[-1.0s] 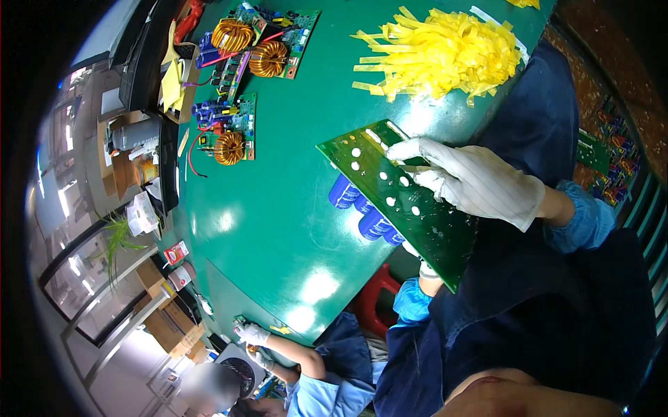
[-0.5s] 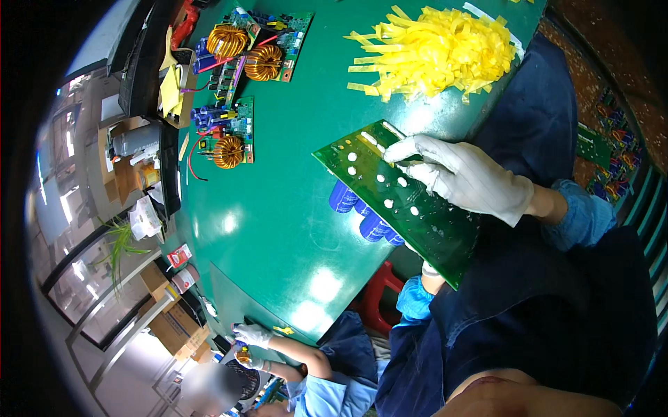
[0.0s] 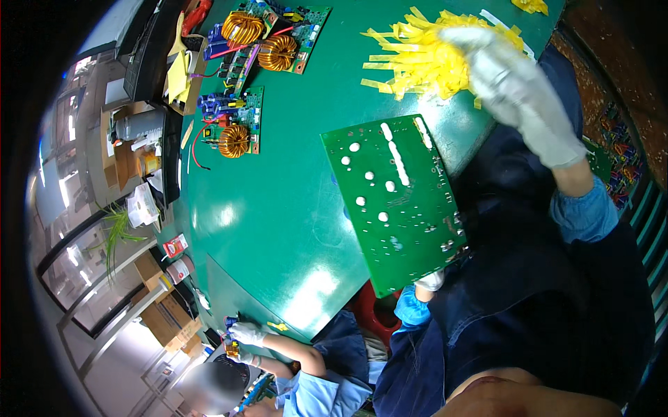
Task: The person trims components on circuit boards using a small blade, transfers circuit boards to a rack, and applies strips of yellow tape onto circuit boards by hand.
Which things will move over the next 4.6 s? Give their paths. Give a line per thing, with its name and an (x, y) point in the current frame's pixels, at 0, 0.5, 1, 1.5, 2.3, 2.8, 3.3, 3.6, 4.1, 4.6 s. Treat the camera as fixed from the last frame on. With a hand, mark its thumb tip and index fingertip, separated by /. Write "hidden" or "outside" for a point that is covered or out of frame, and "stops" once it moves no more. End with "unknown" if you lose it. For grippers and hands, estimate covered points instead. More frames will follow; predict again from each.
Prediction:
large green circuit board: (395, 200) (362, 205) (362, 202) (362, 199) (358, 196) (359, 192) (359, 194) (361, 194) (360, 196) (369, 189)
small blade: (440, 153) (459, 146) (437, 162) (433, 163) hidden hidden (424, 178) (424, 177) (420, 182) hidden
yellow tape strip: (422, 131) (422, 174) (422, 176) (416, 173) hidden hidden hidden hidden hidden hidden
left hand: (257, 340)/(239, 327) (271, 331)/(256, 321) (305, 313)/(292, 308) (323, 285)/(313, 281) (345, 262)/(340, 255) (333, 266)/(332, 251) (333, 265)/(334, 251) (338, 265)/(337, 253) (333, 263)/(333, 248) (317, 263)/(313, 249)
right hand: (487, 69)/(457, 50) (459, 151)/(446, 131) (455, 158)/(428, 159) (447, 161)/(420, 158) (447, 181)/(423, 170) (442, 181)/(420, 179) (439, 180)/(415, 181) (438, 183)/(419, 185) (436, 181)/(421, 182) (509, 64)/(484, 42)

